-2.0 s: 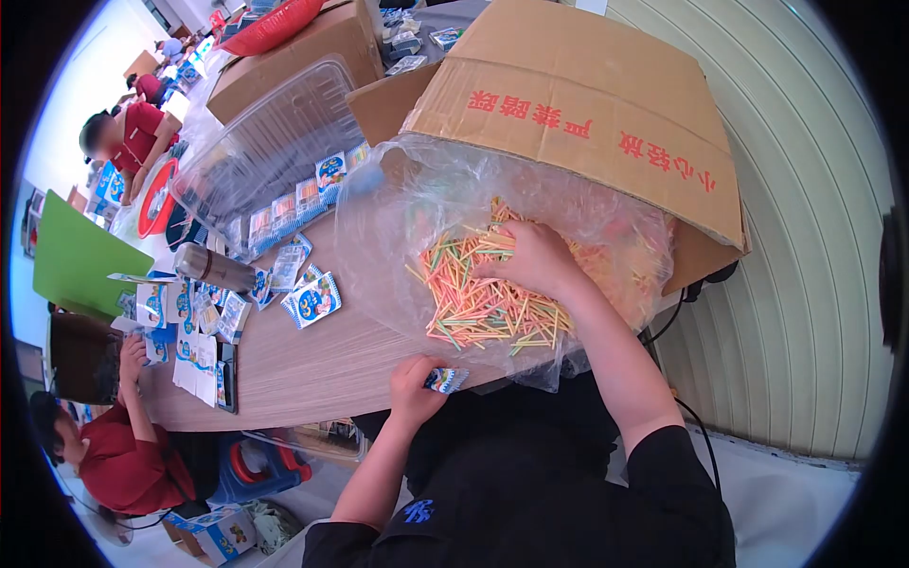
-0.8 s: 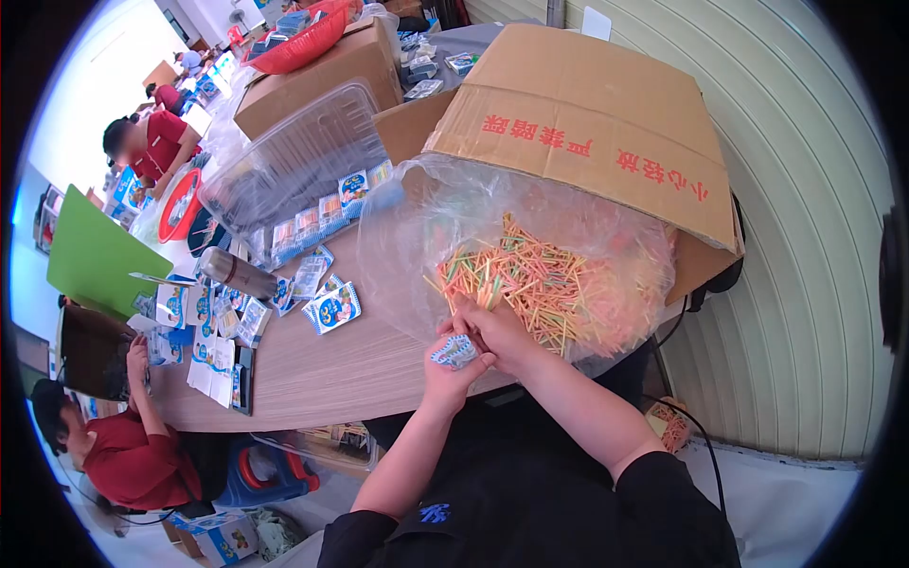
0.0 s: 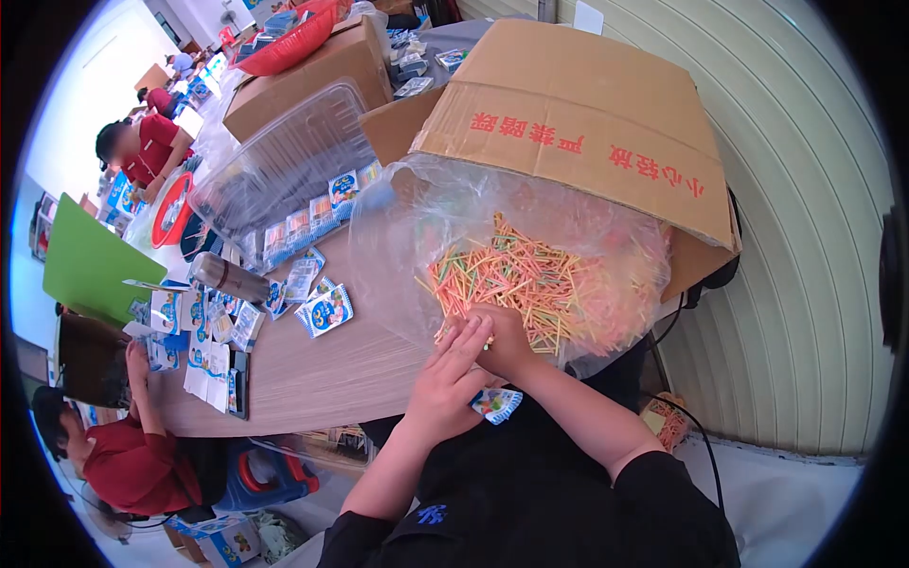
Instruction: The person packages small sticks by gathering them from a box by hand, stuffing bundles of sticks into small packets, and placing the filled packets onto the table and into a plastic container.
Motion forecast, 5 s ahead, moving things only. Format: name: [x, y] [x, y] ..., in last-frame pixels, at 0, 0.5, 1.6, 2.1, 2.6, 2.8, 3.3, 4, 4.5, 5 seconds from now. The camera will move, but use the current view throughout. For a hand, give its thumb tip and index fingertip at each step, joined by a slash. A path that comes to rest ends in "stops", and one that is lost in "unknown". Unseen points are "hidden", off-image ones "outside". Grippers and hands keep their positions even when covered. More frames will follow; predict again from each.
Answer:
blue and white candy packet: [496, 405] [495, 399] [437, 383] [436, 383] [437, 384] [437, 383] [438, 382] [438, 382] [439, 381] [450, 371]
bundle of colorful sticks: [487, 342] hidden [506, 367] [506, 367] [506, 367] [505, 361] [504, 297] [514, 296] [478, 344] [482, 337]
left hand: [496, 387]/[481, 384] [490, 382]/[476, 384] [448, 379]/[432, 364] [446, 380]/[431, 360] [446, 380]/[431, 358] [449, 377]/[430, 359] [447, 378]/[432, 358] [448, 381]/[433, 360] [451, 378]/[431, 353] [472, 370]/[439, 340]
right hand: [460, 334]/[465, 331] [447, 323]/[471, 335] [462, 340]/[490, 359] [462, 342]/[492, 358] [461, 342]/[490, 359] [460, 336]/[490, 355] [497, 292]/[478, 276] [495, 293]/[485, 269] [476, 295]/[446, 312] [453, 319]/[428, 335]

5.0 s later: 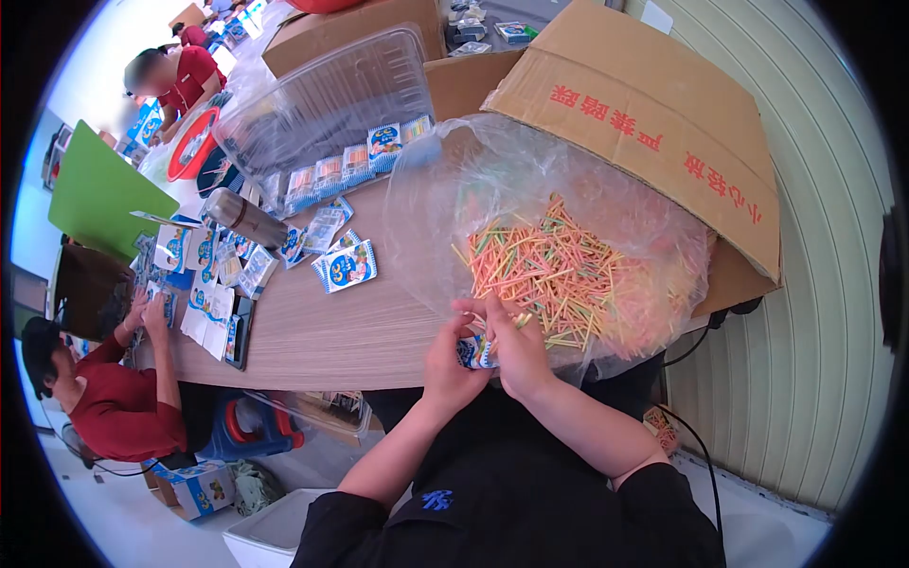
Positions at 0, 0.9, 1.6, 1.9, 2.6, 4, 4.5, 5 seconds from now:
blue and white candy packet: [476, 352] [458, 362] [467, 376] [468, 374] [446, 360] [324, 339] stops
blue and white candy packet: [349, 266] [349, 266] [349, 266] [349, 266] [349, 266] [352, 269] [352, 268] [378, 297]
left hand: [497, 354]/[470, 317] [476, 359]/[451, 336] [464, 377]/[467, 359] [472, 378]/[474, 359] [439, 359]/[441, 347] [345, 298]/[347, 277] [342, 285]/[346, 272] [374, 309]/[371, 305]
right hand: [493, 298]/[461, 311] [465, 377]/[458, 351] [487, 370]/[480, 362] [489, 370]/[488, 363] [484, 371]/[484, 358] [549, 356]/[555, 339] [549, 359]/[554, 343] [540, 366]/[545, 350]

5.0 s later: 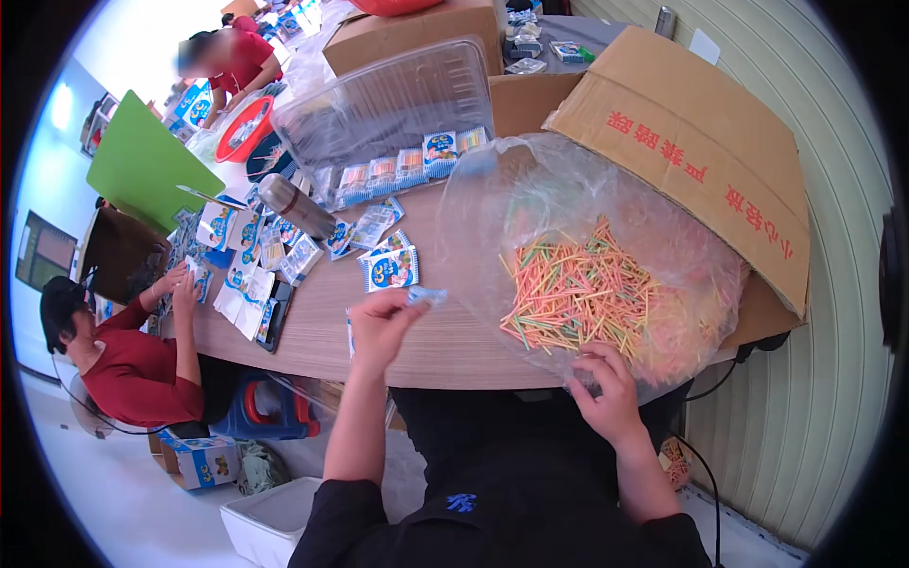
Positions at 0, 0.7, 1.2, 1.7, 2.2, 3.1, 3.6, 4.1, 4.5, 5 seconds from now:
blue and white candy packet: [423, 297] [525, 368] [530, 381] [544, 396] [558, 399] [494, 348] stops
left hand: [418, 308]/[416, 304] [507, 376]/[512, 366] [527, 399]/[535, 354] [529, 406]/[532, 388] [531, 398]/[547, 380] [492, 352]/[491, 334] [496, 355]/[494, 336] stops
right hand: [573, 381]/[579, 365] [541, 387]/[549, 373] [539, 400]/[543, 388] [528, 425]/[538, 412] [530, 435]/[536, 409] [562, 213]/[561, 207] [568, 229]/[573, 225] [552, 224]/[555, 223] [567, 240]/[576, 230] [580, 246]/[588, 234]

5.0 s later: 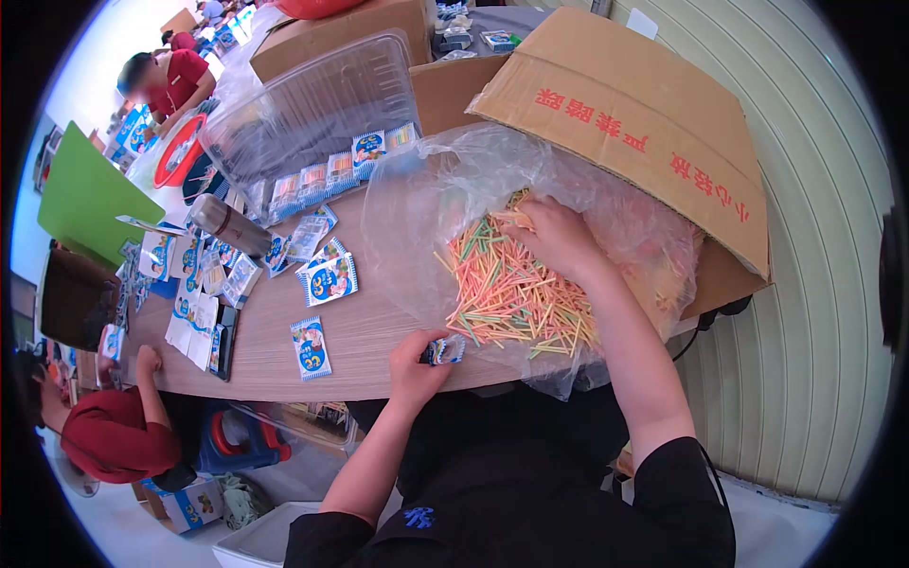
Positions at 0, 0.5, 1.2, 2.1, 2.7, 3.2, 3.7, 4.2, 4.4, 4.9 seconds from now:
blue and white candy packet: [445, 349] [441, 352] [457, 337] [455, 423] [515, 410] [426, 401] [411, 359] stops
bundle of colorful sticks: [514, 219] [547, 231] [512, 291] [506, 329] [513, 336] [518, 342] [520, 356] [526, 363] stops
left hand: [446, 355]/[444, 336] [453, 354]/[446, 341] [498, 355]/[484, 329] [490, 394]/[470, 388] [506, 385]/[493, 390] [452, 378]/[436, 380] [431, 355]/[416, 352] stops
right hand: [518, 232]/[526, 219] [505, 229]/[520, 262] [483, 273]/[476, 308] [471, 305]/[476, 299] [473, 320]/[482, 320] [486, 317]/[489, 316] [484, 326]/[487, 333] [492, 331]/[495, 341] stops

